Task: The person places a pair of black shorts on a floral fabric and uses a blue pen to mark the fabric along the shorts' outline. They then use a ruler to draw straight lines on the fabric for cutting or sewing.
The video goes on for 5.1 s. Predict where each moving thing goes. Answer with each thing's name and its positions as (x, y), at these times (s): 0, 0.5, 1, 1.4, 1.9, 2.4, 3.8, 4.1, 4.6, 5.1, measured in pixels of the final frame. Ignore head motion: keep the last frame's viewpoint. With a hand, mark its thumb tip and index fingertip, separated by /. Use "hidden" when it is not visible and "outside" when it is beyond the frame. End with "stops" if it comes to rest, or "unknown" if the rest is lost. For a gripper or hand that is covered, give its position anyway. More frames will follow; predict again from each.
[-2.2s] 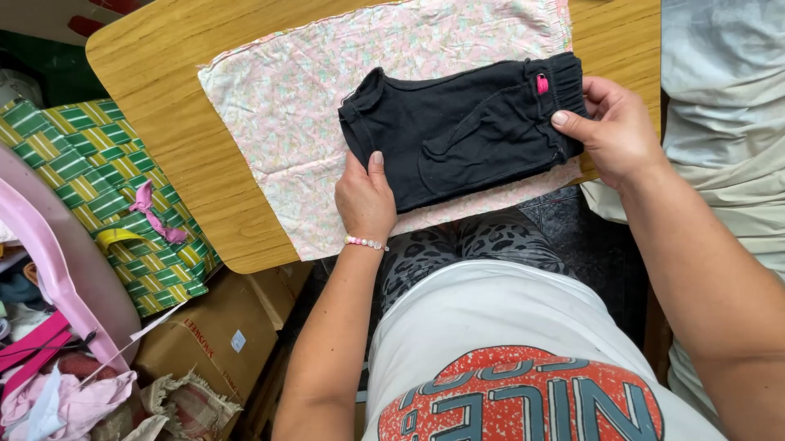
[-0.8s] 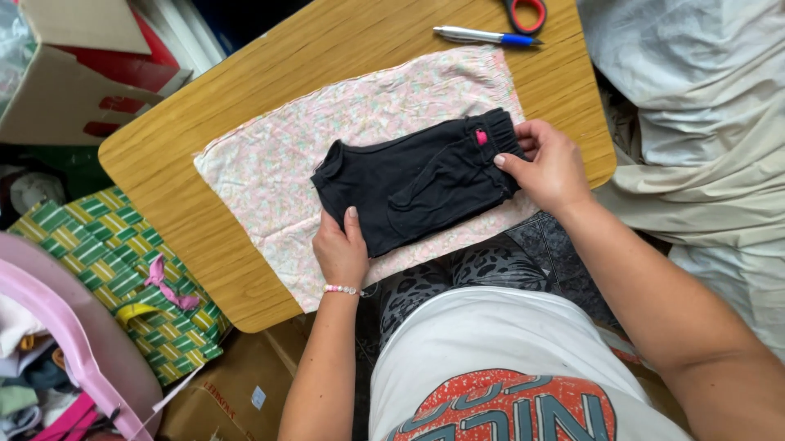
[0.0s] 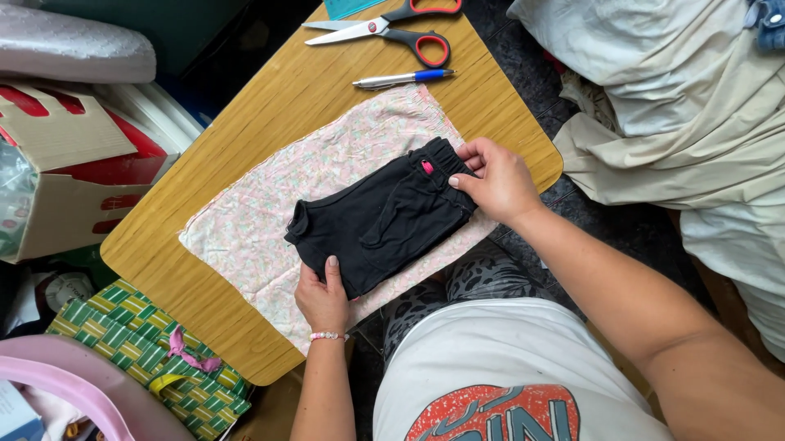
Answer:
left hand: (330, 255)/(322, 258) (331, 255)/(327, 266) (326, 262)/(327, 262) (319, 260)/(320, 279) (300, 262)/(298, 253) (393, 228)/(338, 190) (309, 194)/(304, 202) (313, 193)/(306, 201) (309, 193)/(297, 195) (354, 202)/(342, 185)
right hand: (453, 183)/(459, 159) (462, 180)/(465, 154) (466, 180)/(467, 152) (471, 169)/(475, 147) (441, 171)/(448, 148) (377, 222)/(359, 186) (357, 207)/(346, 175) (361, 183)/(360, 179) (360, 176)/(367, 171) (361, 176)/(370, 173)

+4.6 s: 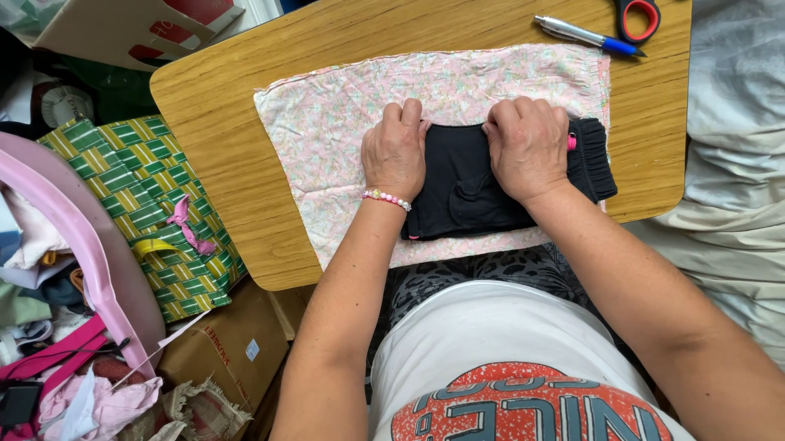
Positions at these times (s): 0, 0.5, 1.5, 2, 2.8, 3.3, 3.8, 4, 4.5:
blue and silver pen: (590, 37) (590, 37) (590, 37) (590, 37) (590, 37) (581, 43) (583, 111) (589, 121) (515, 147)
left hand: (428, 120)/(415, 117) (471, 151)/(473, 127) (469, 162)/(463, 122) (427, 119)/(423, 104) (484, 173)/(478, 128) (476, 172)/(477, 129) (482, 180)/(475, 130) (481, 180)/(474, 131) (457, 172)/(446, 131)
right hand: (485, 126)/(497, 124) (486, 126)/(499, 127) (514, 144)/(519, 126) (515, 145)/(516, 126) (516, 144)/(519, 127) (591, 54)/(603, 50) (542, 139)/(559, 94) (543, 149)/(563, 102) (498, 125)/(489, 103)

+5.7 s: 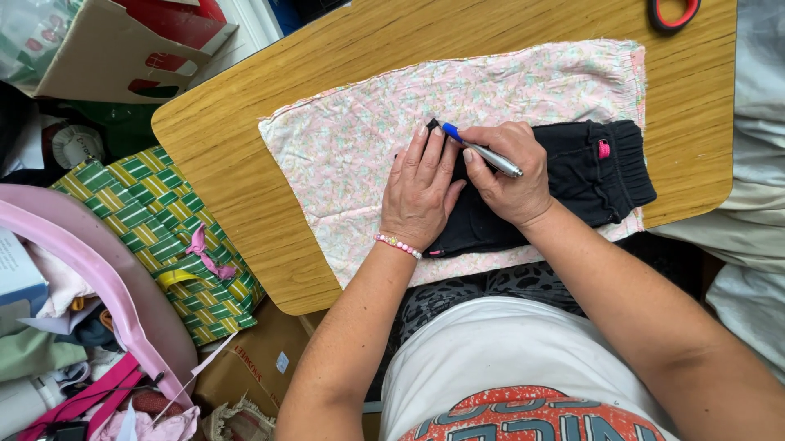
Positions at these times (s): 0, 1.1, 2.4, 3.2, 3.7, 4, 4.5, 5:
blue and silver pen: (480, 149) (493, 151) (519, 158) (531, 158) (551, 156) (551, 156) (570, 153) (589, 151)
right hand: (464, 146)/(461, 131) (478, 146)/(474, 136) (503, 151)/(499, 142) (514, 150)/(510, 141) (532, 152)/(529, 140) (534, 153)/(531, 138) (551, 149)/(549, 136) (570, 146)/(570, 133)

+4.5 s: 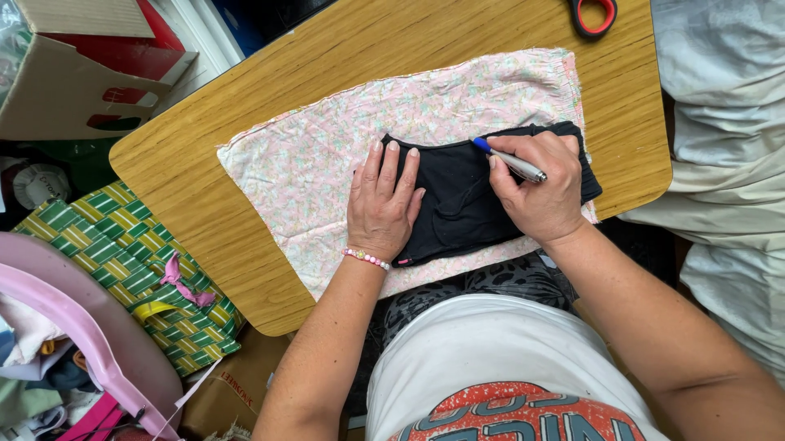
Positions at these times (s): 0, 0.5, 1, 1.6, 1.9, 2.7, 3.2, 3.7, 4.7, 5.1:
blue and silver pen: (508, 159) (524, 156) (544, 148) (632, 120) (608, 122) (563, 125) (578, 126) (593, 124) (608, 125) (614, 124)
left hand: (423, 187)/(416, 152) (423, 187)/(416, 152) (423, 187)/(416, 152) (444, 201)/(423, 155) (522, 236)/(529, 148) (524, 233)/(524, 149) stops
right hand: (494, 156)/(490, 144) (511, 151)/(509, 139) (531, 145)/(528, 133) (612, 115)/(612, 105) (603, 118)/(603, 110) (550, 127)/(551, 116) (567, 125)/(566, 117) (581, 124)/(580, 113) (597, 123)/(597, 115) (603, 123)/(604, 116)

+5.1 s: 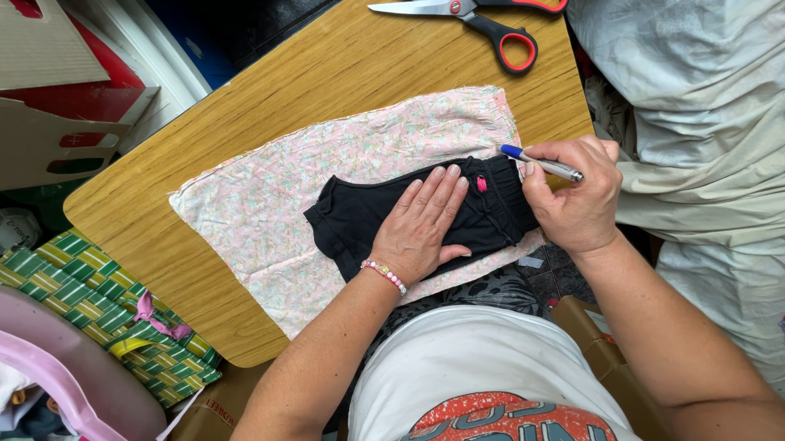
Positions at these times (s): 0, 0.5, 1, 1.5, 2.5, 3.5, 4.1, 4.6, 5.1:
blue and silver pen: (540, 162) (548, 163) (547, 164) (605, 175) (426, 334) (396, 326) stops
right hand: (530, 161)/(531, 155) (540, 162)/(539, 156) (538, 164)/(537, 157) (598, 171)/(595, 165) (427, 338)/(423, 324) (397, 328)/(396, 318) stops

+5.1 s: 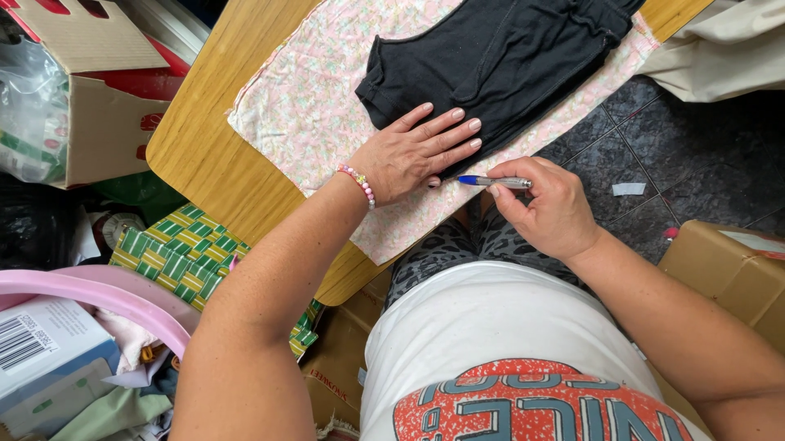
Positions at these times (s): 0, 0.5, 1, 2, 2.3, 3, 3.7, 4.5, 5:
blue and silver pen: (492, 181) (504, 179) (489, 186) (473, 194) (471, 194) (475, 193) (477, 192) (477, 189) (469, 194)
right hand: (492, 184)/(490, 173) (502, 181)/(501, 171) (491, 188)/(488, 178) (475, 196)/(470, 186) (474, 197)/(469, 185) (476, 197)/(471, 185) (478, 194)/(475, 184) (478, 194)/(475, 183) (471, 196)/(467, 187)

